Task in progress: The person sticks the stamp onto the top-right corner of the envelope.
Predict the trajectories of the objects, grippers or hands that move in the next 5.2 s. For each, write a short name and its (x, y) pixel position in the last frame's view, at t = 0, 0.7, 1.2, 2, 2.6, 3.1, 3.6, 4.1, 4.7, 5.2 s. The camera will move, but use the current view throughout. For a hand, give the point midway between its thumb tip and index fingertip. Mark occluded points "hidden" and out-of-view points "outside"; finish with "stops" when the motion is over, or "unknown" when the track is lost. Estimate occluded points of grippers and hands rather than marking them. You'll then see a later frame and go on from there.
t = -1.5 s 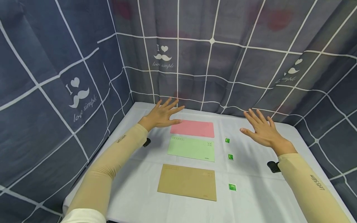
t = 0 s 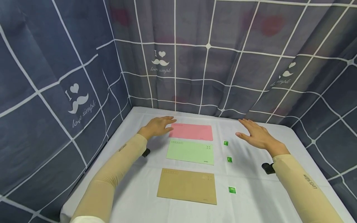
left hand: (173, 125) (170, 128) (169, 130) (168, 132) (169, 134) (171, 137) (170, 140) (172, 145) (173, 149) (175, 155)

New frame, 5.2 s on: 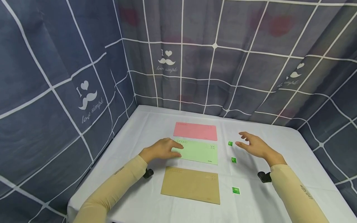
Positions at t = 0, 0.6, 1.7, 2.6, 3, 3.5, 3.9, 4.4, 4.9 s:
left hand: (180, 154) (182, 162) (181, 167) (180, 173) (179, 175) (179, 177) (179, 178) stops
right hand: (237, 139) (237, 140) (238, 142) (237, 146) (237, 147) (237, 149) (234, 149) (234, 150) (232, 151)

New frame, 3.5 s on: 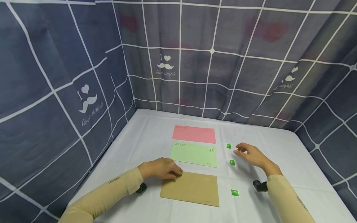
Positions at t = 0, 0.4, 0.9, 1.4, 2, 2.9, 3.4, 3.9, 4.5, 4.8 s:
right hand: (235, 151) (232, 151) (232, 152) (230, 152) (230, 155) (231, 160) (232, 162) (232, 164) stops

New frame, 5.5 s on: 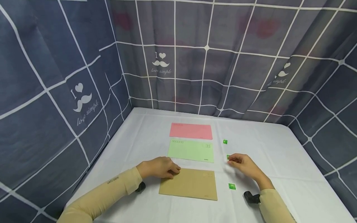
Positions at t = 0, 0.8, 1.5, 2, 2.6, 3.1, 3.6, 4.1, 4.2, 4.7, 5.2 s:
right hand: (227, 163) (229, 167) (229, 171) (230, 172) (231, 176) (232, 179) (233, 182) (233, 184) stops

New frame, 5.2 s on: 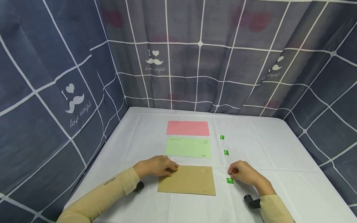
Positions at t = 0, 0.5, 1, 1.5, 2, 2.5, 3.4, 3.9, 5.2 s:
green stamp with white border: (230, 181) (230, 181) (230, 180) (230, 180) (230, 180) (229, 180) (227, 178) (227, 177) (218, 171)
right hand: (231, 180) (231, 179) (232, 182) (232, 182) (234, 185) (233, 183) (230, 179) (227, 176) (217, 169)

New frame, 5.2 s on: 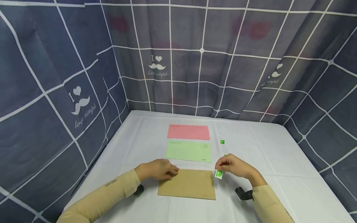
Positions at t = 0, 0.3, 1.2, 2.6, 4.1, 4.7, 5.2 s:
green stamp with white border: (219, 174) (216, 173) (210, 170) (203, 169) (201, 174) stops
right hand: (217, 172) (215, 170) (209, 167) (200, 167) (198, 173) stops

